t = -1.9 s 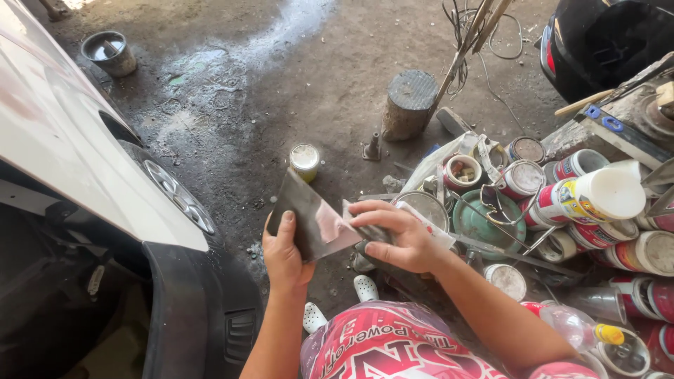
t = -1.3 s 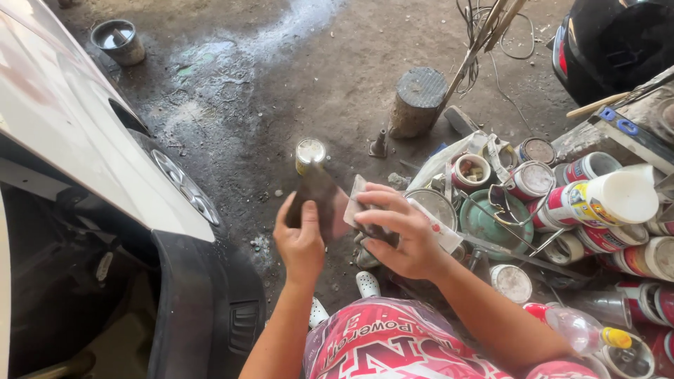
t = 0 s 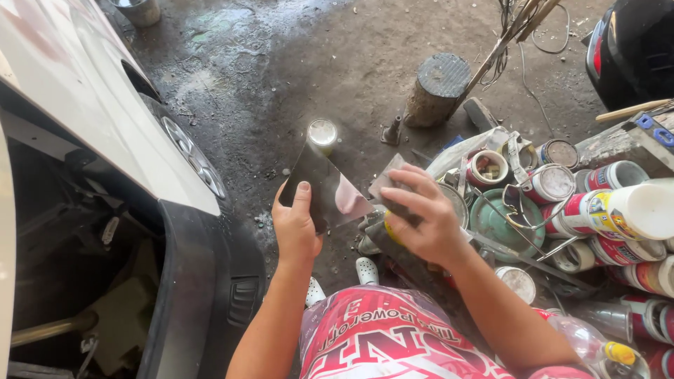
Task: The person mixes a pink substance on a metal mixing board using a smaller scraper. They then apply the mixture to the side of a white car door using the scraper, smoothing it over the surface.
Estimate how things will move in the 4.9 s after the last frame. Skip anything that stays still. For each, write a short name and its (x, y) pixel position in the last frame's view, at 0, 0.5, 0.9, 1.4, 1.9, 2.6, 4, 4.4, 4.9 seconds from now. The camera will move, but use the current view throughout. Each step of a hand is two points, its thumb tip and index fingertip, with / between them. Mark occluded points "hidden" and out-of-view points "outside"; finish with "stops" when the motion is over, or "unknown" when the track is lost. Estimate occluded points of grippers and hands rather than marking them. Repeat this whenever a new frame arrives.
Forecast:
large metal mixing board: (321, 189) (326, 188) (328, 187) (322, 202) (336, 191) (327, 180) (336, 194) (326, 185) (324, 187)
small metal scraper: (396, 192) (372, 208) (366, 208) (385, 205) (360, 220) (372, 202) (391, 185) (366, 213) (397, 187)
left hand: (305, 185)/(307, 175) (319, 193)/(315, 180) (320, 195)/(317, 181) (304, 196)/(307, 186) (324, 200)/(320, 185) (316, 183)/(315, 171) (322, 199)/(320, 187) (317, 196)/(314, 181) (308, 186)/(308, 175)
right hand: (390, 217)/(386, 191) (373, 243)/(365, 220) (367, 247)/(356, 223) (387, 231)/(377, 208) (363, 252)/(351, 235) (371, 240)/(361, 217) (387, 212)/(384, 185) (366, 247)/(355, 228) (392, 217)/(388, 190)

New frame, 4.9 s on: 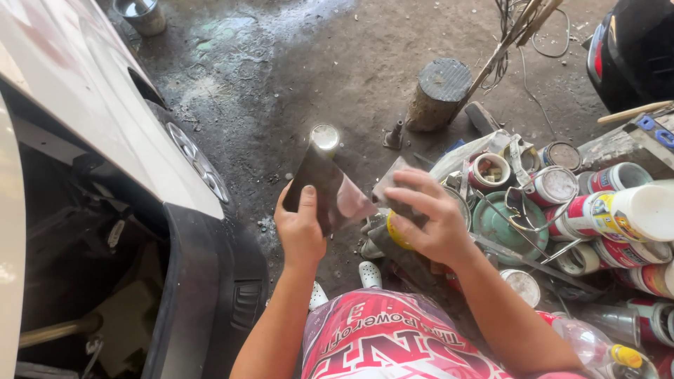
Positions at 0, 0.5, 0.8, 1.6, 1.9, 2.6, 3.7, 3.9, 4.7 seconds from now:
large metal mixing board: (326, 189) (337, 194) (338, 196) (329, 197) (334, 186) (339, 201) (318, 186) (318, 187) (292, 184)
small metal scraper: (399, 189) (375, 213) (396, 191) (386, 206) (361, 206) (393, 191) (368, 201) (360, 205) (318, 197)
left hand: (310, 188)/(310, 177) (327, 192)/(330, 181) (322, 199)/(320, 188) (315, 190)/(319, 179) (323, 199)/(319, 184) (322, 206)/(320, 192) (308, 189)/(304, 178) (311, 193)/(306, 181) (289, 197)/(283, 184)
right hand: (394, 219)/(390, 192) (387, 248)/(375, 220) (391, 221)/(387, 191) (390, 236)/(378, 210) (360, 244)/(354, 221) (391, 223)/(386, 190) (368, 237)/(360, 213) (364, 244)/(353, 222) (324, 235)/(306, 216)

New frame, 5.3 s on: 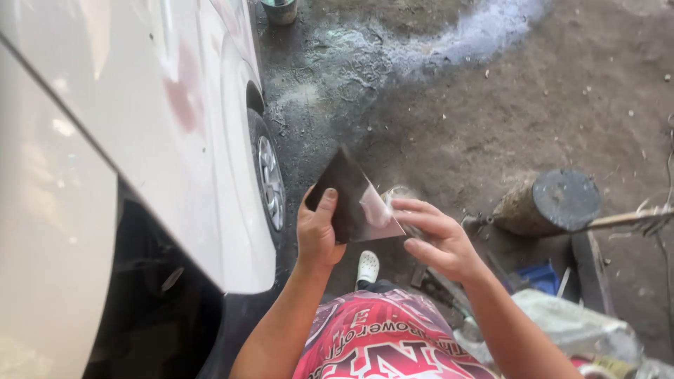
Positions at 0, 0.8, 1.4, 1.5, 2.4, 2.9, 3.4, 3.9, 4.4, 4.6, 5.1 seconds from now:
large metal mixing board: (351, 200) (282, 81) (287, 105) (288, 107) (292, 108) (294, 110) (294, 112) (298, 107) (297, 90) (287, 70) (286, 78)
small metal scraper: (403, 222) (353, 122) (271, 54) (272, 45) (273, 30) (275, 27) (277, 34) (280, 60) (309, 46) (327, 37) (288, 60)
left hand: (331, 188)/(338, 177) (271, 87)/(262, 87) (271, 103)/(273, 104) (272, 106)/(274, 106) (276, 105)/(278, 108) (277, 106)/(280, 109) (278, 107)/(280, 111) (283, 103)/(286, 106) (281, 86)/(283, 90) (273, 67)/(272, 73) (271, 75)/(273, 83)
right hand: (409, 247)/(395, 220) (369, 124)/(354, 118) (276, 62)/(267, 50) (271, 51)/(263, 35) (276, 39)/(269, 17) (279, 41)/(271, 13) (280, 47)/(272, 20) (289, 76)/(276, 49) (327, 42)/(309, 46) (348, 38)/(329, 36) (296, 58)/(266, 33)

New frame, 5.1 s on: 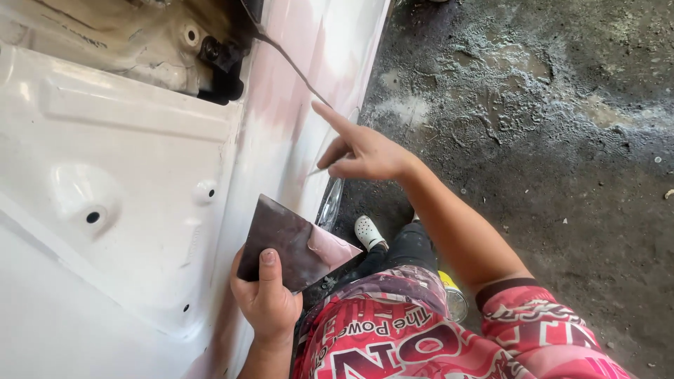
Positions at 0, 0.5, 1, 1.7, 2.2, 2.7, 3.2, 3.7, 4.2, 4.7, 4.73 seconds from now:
large metal mixing board: (293, 245) (288, 242) (296, 240) (328, 238) (303, 242) (310, 244) (304, 247) (287, 215) (360, 203) (330, 221) (325, 222)
small metal scraper: (329, 167) (334, 167) (329, 165) (364, 216) (361, 165) (350, 93) (325, 107) (365, 213) (391, 204) (386, 233) (389, 223)
left hand: (266, 252)/(276, 236) (263, 247)/(273, 230) (271, 242)/(281, 231) (300, 225)/(310, 207) (280, 234)/(289, 216) (287, 232)/(298, 214) (281, 237)/(291, 219) (268, 221)/(273, 203) (355, 219)/(356, 200) (306, 216)/(313, 195) (299, 219)/(306, 197)
right hand: (338, 175)/(319, 102) (345, 175)/(323, 117) (337, 172)/(314, 120) (372, 236)/(323, 190) (370, 186)/(349, 164) (347, 97)/(343, 72) (323, 121)/(321, 85) (374, 228)/(352, 201) (387, 256)/(377, 228) (410, 281)/(393, 257) (409, 269)/(392, 244)

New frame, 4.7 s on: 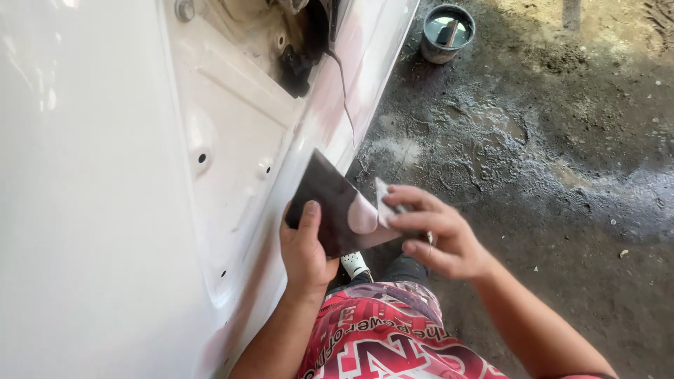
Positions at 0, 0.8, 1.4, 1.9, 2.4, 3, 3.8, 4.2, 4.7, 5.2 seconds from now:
large metal mixing board: (335, 210) (228, 254) (230, 248) (238, 252) (254, 232) (266, 232) (270, 227) (256, 229) (251, 233) (286, 209)
small metal scraper: (391, 208) (301, 146) (290, 151) (302, 160) (340, 137) (333, 126) (334, 225) (341, 164) (311, 139) (347, 212)
left hand: (314, 204)/(320, 188) (210, 267)/(205, 254) (211, 260)/(212, 248) (218, 263)/(220, 252) (234, 239)/(238, 226) (246, 237)/(248, 227) (249, 235)/(255, 225) (232, 239)/(240, 220) (226, 238)/(232, 223) (260, 212)/(265, 199)
right hand: (406, 248)/(393, 224) (309, 178)/(290, 158) (299, 181)/(282, 163) (307, 185)/(290, 172) (342, 147)/(338, 128) (331, 132)/(328, 103) (346, 239)/(325, 216) (343, 177)/(338, 153) (315, 149)/(308, 121) (374, 241)/(349, 217)

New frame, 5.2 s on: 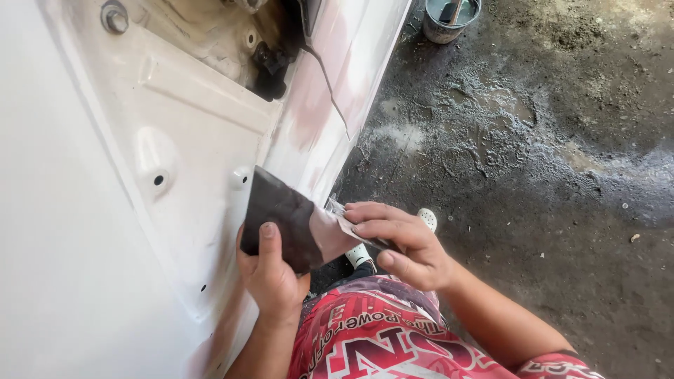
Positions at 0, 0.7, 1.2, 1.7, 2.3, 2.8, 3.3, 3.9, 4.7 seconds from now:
large metal mixing board: (292, 221) (260, 247) (268, 243) (271, 242) (279, 242) (281, 226) (314, 210) (276, 214) (236, 255)
small metal scraper: (356, 227) (336, 142) (324, 140) (342, 144) (334, 138) (352, 228) (349, 218) (373, 194) (337, 162)
left hand: (265, 227)/(269, 210) (233, 252)/(236, 233) (240, 248)/(240, 230) (244, 247)/(245, 228) (254, 245)/(254, 228) (257, 230)/(257, 212) (305, 225)/(302, 211) (255, 221)/(259, 200) (220, 272)/(205, 238)
right hand: (386, 259)/(358, 232) (349, 131)/(333, 128) (329, 128)/(317, 127) (354, 140)/(338, 127) (340, 133)/(328, 125) (368, 244)/(342, 221) (352, 266)/(336, 239) (376, 233)/(363, 205) (346, 152)/(334, 147)

